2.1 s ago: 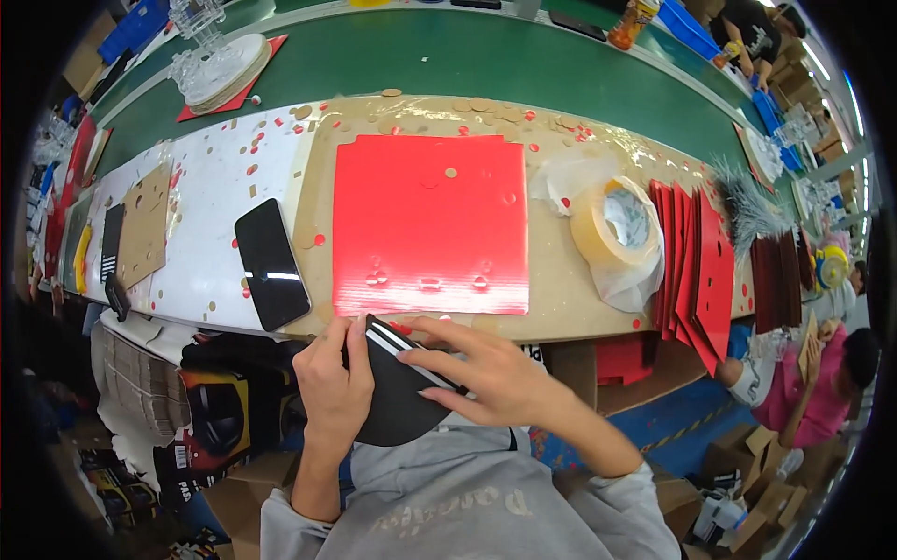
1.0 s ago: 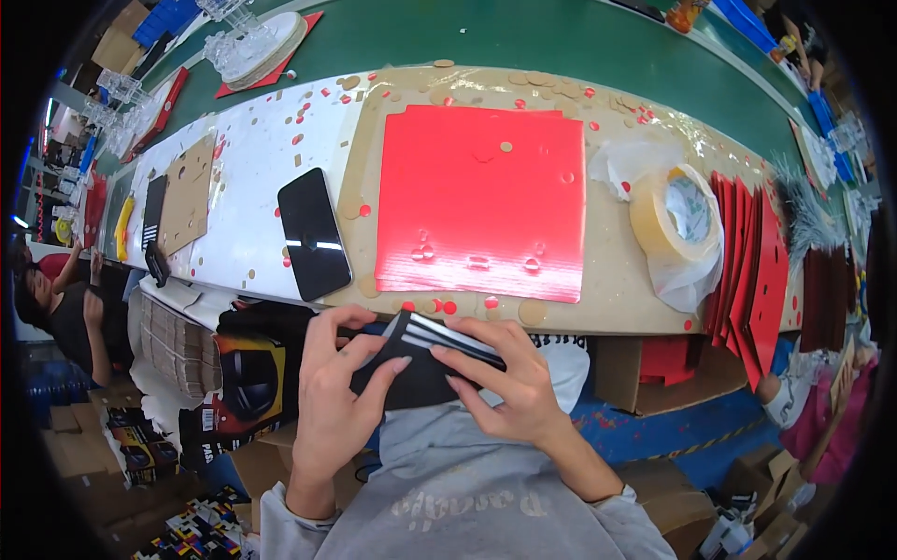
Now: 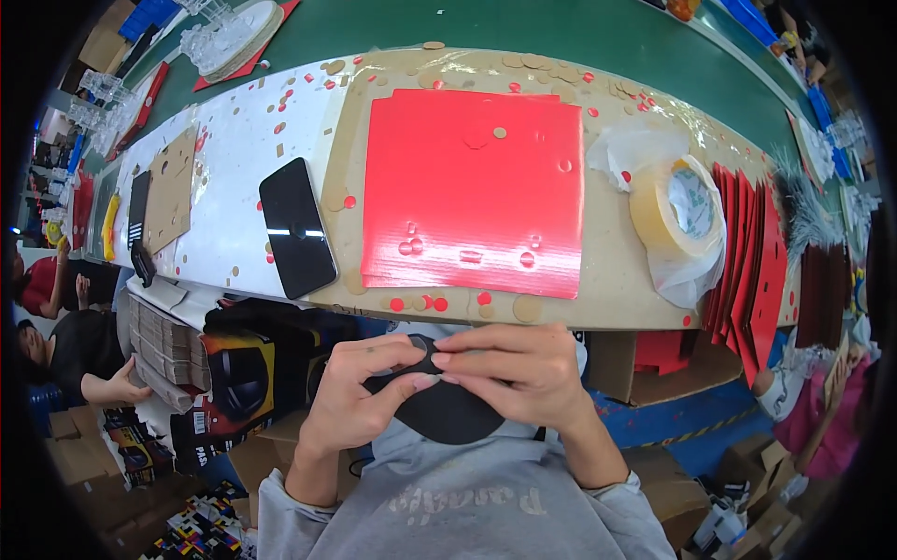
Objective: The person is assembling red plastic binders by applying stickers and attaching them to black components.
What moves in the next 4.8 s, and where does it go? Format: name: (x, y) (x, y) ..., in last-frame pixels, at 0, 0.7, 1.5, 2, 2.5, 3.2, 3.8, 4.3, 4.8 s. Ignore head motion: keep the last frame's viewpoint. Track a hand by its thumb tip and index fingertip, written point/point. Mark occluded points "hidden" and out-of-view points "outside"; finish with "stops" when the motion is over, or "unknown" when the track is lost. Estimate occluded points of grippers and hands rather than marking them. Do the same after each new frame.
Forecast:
black sticker sheet with white stripes: (442, 399) (423, 428) (409, 408) (417, 369) (431, 358) (433, 356) (451, 362) stops
small black sticker: hidden hidden (413, 355) (409, 258) (409, 219) (408, 210) (414, 215) stops
left hand: (428, 382)/(421, 367) (425, 388)/(420, 387) (403, 364)/(405, 368) (408, 349)/(399, 337) (425, 321)/(415, 315) (426, 317)/(417, 305) (431, 311)/(423, 285) (436, 301)/(422, 296) (440, 305)/(424, 299)
right hand: (453, 372)/(441, 359) (442, 402)/(440, 384) (438, 366)/(446, 350) (443, 256)/(439, 241) (439, 220)/(437, 212) (437, 214)/(437, 200) (517, 118)/(522, 90) (508, 127)/(510, 78) (502, 126)/(502, 76)

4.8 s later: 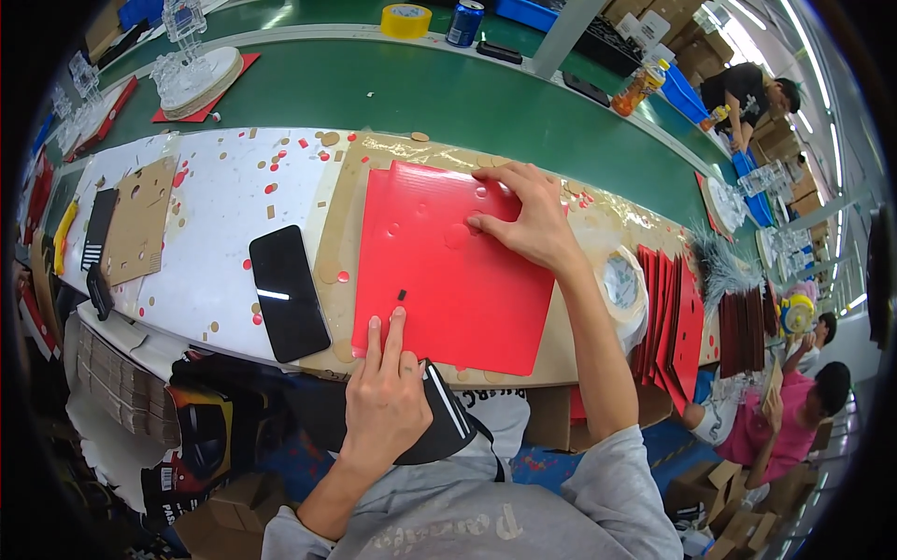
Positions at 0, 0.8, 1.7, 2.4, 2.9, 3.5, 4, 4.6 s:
black sticker sheet with white stripes: (435, 420) (432, 419) (417, 426) (413, 407) (420, 423) (428, 459) (426, 449) (415, 440)
glossy red binder panel: (457, 267) (456, 268) (714, 309) (690, 323) stops
small black sticker: hidden hidden hidden hidden hidden hidden (453, 395) (413, 279)
left hand: (419, 372)/(404, 366) (415, 375)/(405, 361) (376, 382)/(375, 385) (364, 359)/(365, 370) (388, 374)/(384, 384) (406, 404)/(397, 418) (412, 404)/(407, 405) (417, 382)/(411, 381)
right hand: (477, 221)/(481, 177) (477, 196)/(471, 174) (741, 248)/(734, 246) (494, 398)/(475, 372) (436, 402)/(419, 380) (430, 437)/(427, 422) (462, 401)/(465, 388) (421, 286)/(426, 282)

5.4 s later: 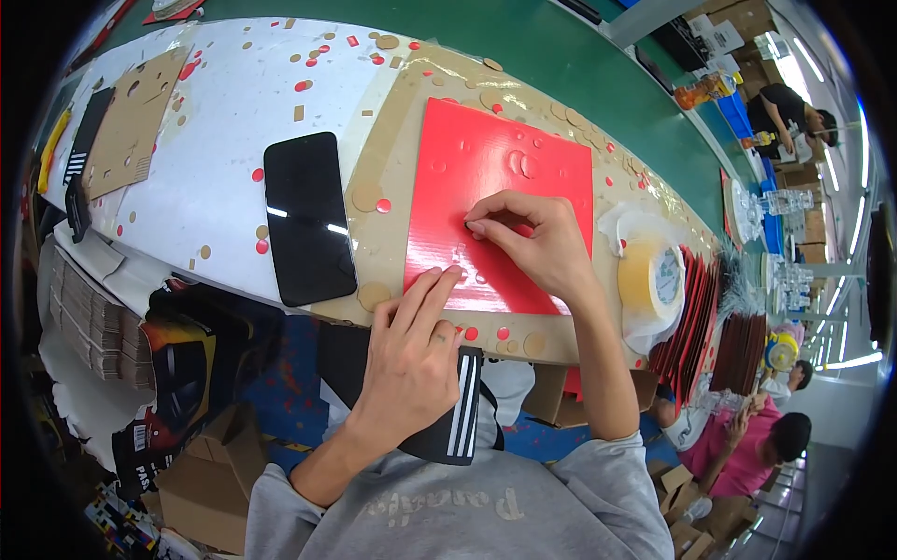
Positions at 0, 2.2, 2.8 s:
small black sticker: (467, 223) (452, 233) (452, 233)
left hand: (453, 341)/(444, 338) (436, 343)/(431, 342) (447, 344)/(445, 338)
right hand: (480, 227)/(477, 219) (501, 329)/(495, 299) (540, 156)/(541, 122)

